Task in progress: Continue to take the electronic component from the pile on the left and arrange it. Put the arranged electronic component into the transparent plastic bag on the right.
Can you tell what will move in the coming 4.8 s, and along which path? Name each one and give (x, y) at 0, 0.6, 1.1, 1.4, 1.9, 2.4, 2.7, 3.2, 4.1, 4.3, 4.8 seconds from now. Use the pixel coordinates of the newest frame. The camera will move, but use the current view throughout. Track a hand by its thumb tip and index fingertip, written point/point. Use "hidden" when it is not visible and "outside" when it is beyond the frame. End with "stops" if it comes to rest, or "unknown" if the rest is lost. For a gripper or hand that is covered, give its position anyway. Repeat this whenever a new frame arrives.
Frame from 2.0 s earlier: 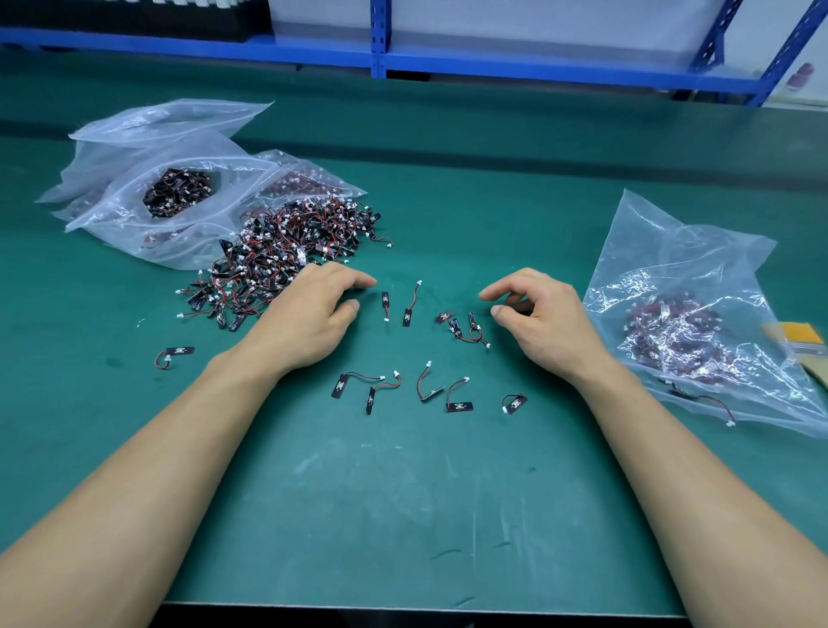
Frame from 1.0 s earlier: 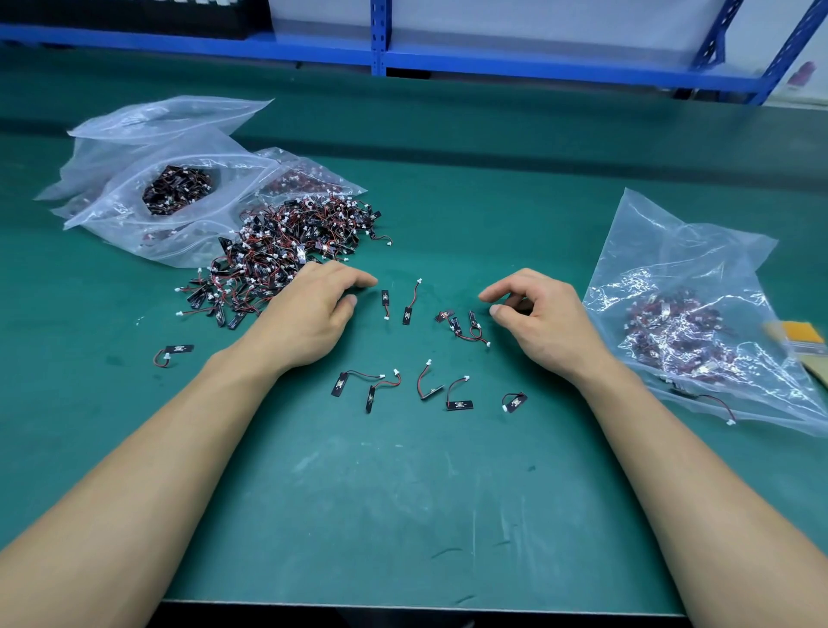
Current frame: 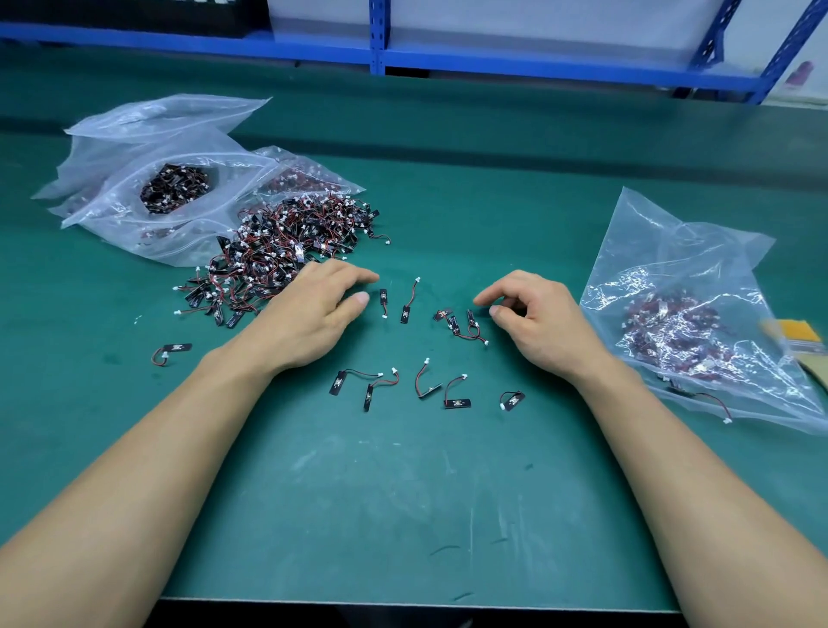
transparent zip bag of components: (690, 315) (690, 315) (690, 315) (688, 297) (646, 299) (645, 305) (648, 305) (648, 307) (662, 305) stops
bunch of small wired components: (424, 356) (480, 381) (457, 340) (459, 342) (474, 357) (474, 359) (458, 358) (459, 349) hidden hidden hidden
left hand: (366, 296)/(375, 276) (531, 434)/(516, 317) (487, 346)/(491, 323) (509, 378)/(501, 309) (514, 364)/(505, 347) (495, 355)/(495, 355) (480, 406)/(491, 316) (486, 357)/(487, 358) (530, 336)/(550, 312) (554, 375)/(530, 354) (579, 328)/(582, 319)
right hand: (496, 308)/(476, 306) (530, 283)/(508, 283) (593, 390)/(580, 339) (559, 326)/(551, 324) (578, 356)/(569, 343) (560, 291)/(551, 282) (566, 275)/(562, 264) (564, 275)/(563, 268) (581, 263)/(570, 257) (579, 266)/(566, 261) (576, 271)/(566, 268)

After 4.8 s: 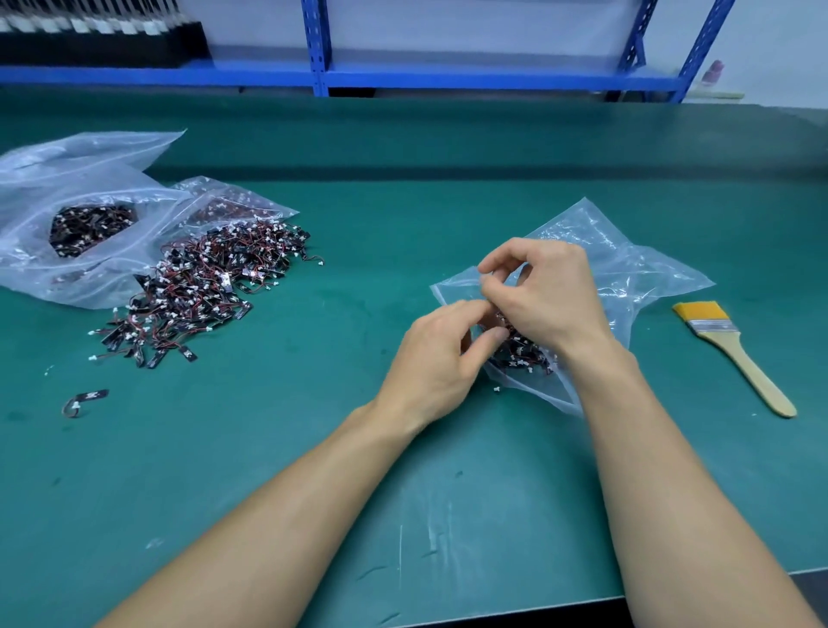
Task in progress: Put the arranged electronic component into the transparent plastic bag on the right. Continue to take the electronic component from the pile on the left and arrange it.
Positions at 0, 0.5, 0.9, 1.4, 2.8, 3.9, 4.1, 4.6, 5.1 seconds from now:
transparent zip bag of components: (569, 303) (569, 304) (574, 302) (575, 293) (580, 299) (586, 297) (589, 297) (586, 294) (577, 289)
small wired circuit board: (499, 379) hidden hidden hidden (479, 365) hidden hidden hidden hidden
left hand: (497, 330)/(501, 322) (522, 377)/(514, 361) (520, 380)/(513, 333) (518, 388)/(515, 347) (480, 363)/(477, 351) (511, 328)/(502, 330) (520, 337)/(519, 334) (535, 372)/(541, 337) (472, 374)/(482, 358)
right hand: (491, 276)/(481, 274) (489, 277)/(486, 287) (498, 266)/(491, 277) (465, 292)/(446, 282) (495, 285)/(484, 282) (498, 288)/(483, 284) (501, 282)/(487, 278) (501, 281)/(484, 267) (466, 307)/(497, 338)

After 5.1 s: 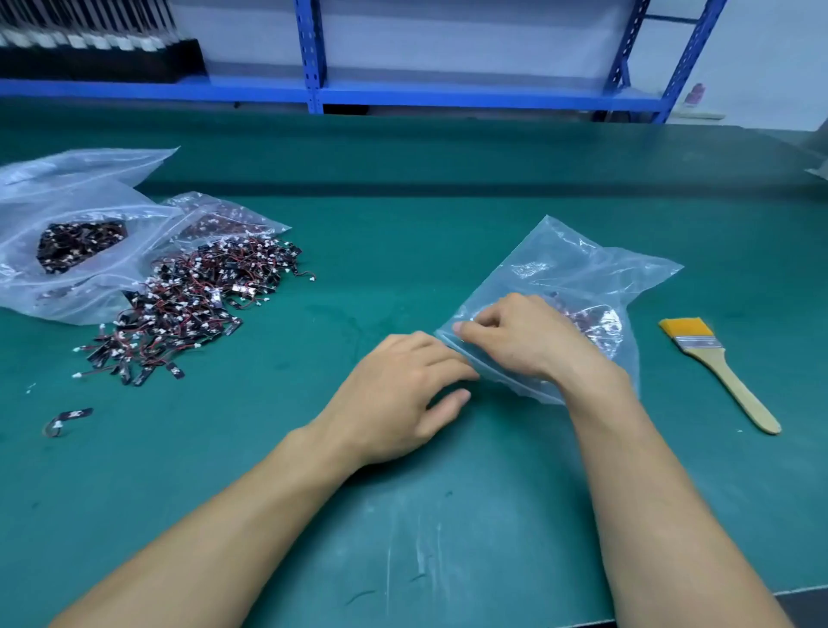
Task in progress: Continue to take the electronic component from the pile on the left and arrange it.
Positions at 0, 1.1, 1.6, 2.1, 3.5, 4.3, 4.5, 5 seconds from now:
small wired circuit board: hidden hidden (382, 376) (389, 376) (389, 374) (404, 375) (405, 367) (406, 360)
left hand: (463, 392)/(473, 375) (357, 403)/(375, 346) (333, 373)/(353, 325) (303, 358)/(332, 325) (320, 368)/(341, 361) (350, 378)/(376, 352) stops
right hand: (457, 324)/(488, 355) (407, 345)/(409, 337) (392, 374)/(366, 367) (411, 364)/(379, 357) (396, 378)/(397, 379) (420, 377)/(406, 380) (426, 370)/(410, 374) (414, 361)/(412, 360)

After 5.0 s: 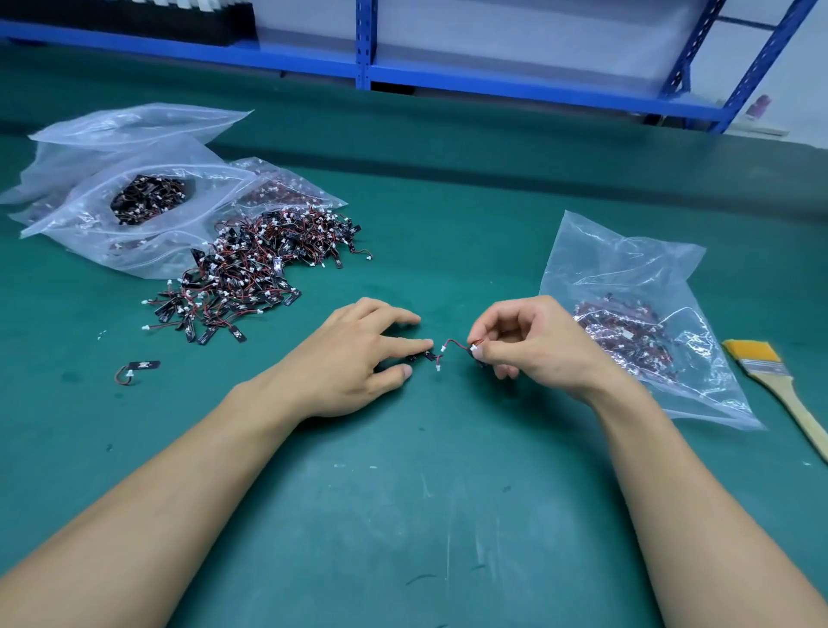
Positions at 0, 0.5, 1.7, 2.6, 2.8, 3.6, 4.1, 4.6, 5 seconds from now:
small wired circuit board: hidden hidden (366, 365) hidden hidden (356, 351) stops
small wired circuit board: (431, 357) (419, 356) (397, 359) (405, 365) (403, 363) (394, 357) stops
small wired circuit board: (466, 350) (459, 354) (451, 354) (450, 354) (452, 357) (424, 354) stops
small wired circuit board: hidden hidden (479, 347) (485, 347) (486, 347) (461, 346) stops
small wired circuit board: hidden hidden hidden hidden hidden hidden hidden (335, 198) (350, 267)
left hand: (412, 366)/(436, 338) (418, 362)/(428, 351) (371, 342)/(391, 320) (419, 375)/(429, 370) (424, 381)/(431, 368) (323, 265)/(346, 236) (352, 238)/(365, 242) (330, 210)/(333, 201) (349, 275)/(351, 256)
right hand: (476, 352)/(476, 351) (464, 343)/(472, 344) (491, 325)/(486, 311) (463, 351)/(454, 351) (467, 353)/(459, 352) (471, 335)/(462, 333) (466, 332)/(461, 332) stops

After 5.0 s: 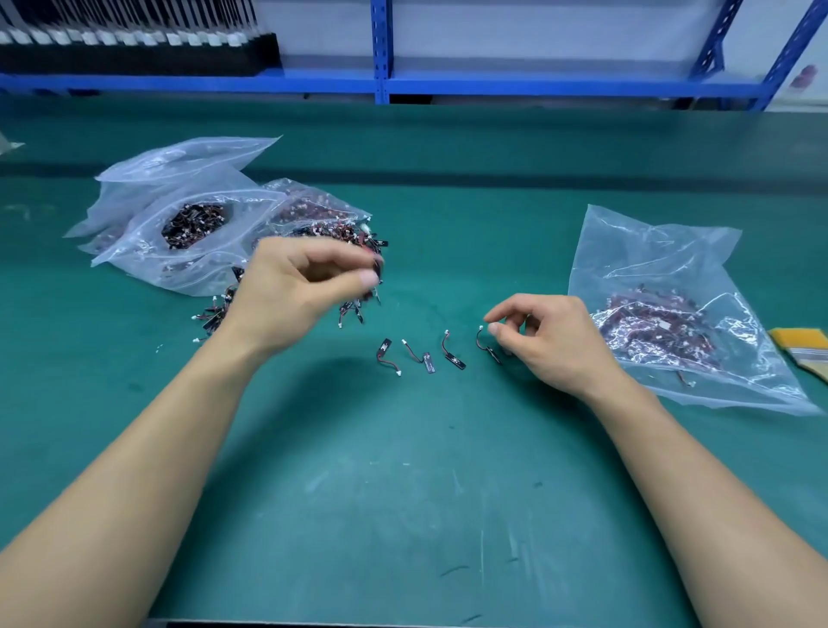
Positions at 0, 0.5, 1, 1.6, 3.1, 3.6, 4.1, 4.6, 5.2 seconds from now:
small wired circuit board: (376, 274) (395, 417) stops
small wired circuit board: hidden (371, 417) (335, 423) stops
small wired circuit board: hidden hidden hidden (377, 308) (452, 414) stops
left hand: (376, 282)/(376, 264) (388, 404)/(388, 381) (386, 351)/(380, 336) (376, 305)/(394, 301) (368, 297)/(373, 282) (369, 280)/(371, 267) (347, 253)/(338, 239) (360, 257)/(361, 250) (405, 307)/(409, 302)

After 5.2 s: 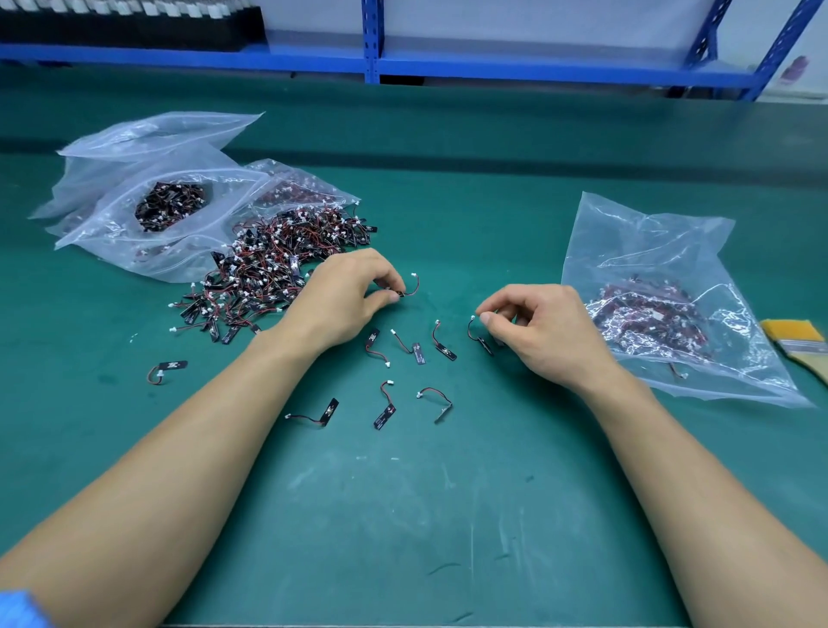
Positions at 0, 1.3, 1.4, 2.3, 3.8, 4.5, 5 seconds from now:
small wired circuit board: (405, 289) (470, 414) stops
left hand: (394, 296)/(398, 291) (501, 374)/(518, 356) (477, 338)/(493, 324) (357, 287)/(368, 280) (361, 295)/(376, 293) stops
right hand: (484, 317)/(478, 322) (511, 296)/(505, 302) (511, 295)/(506, 303) (512, 299)/(510, 308) stops

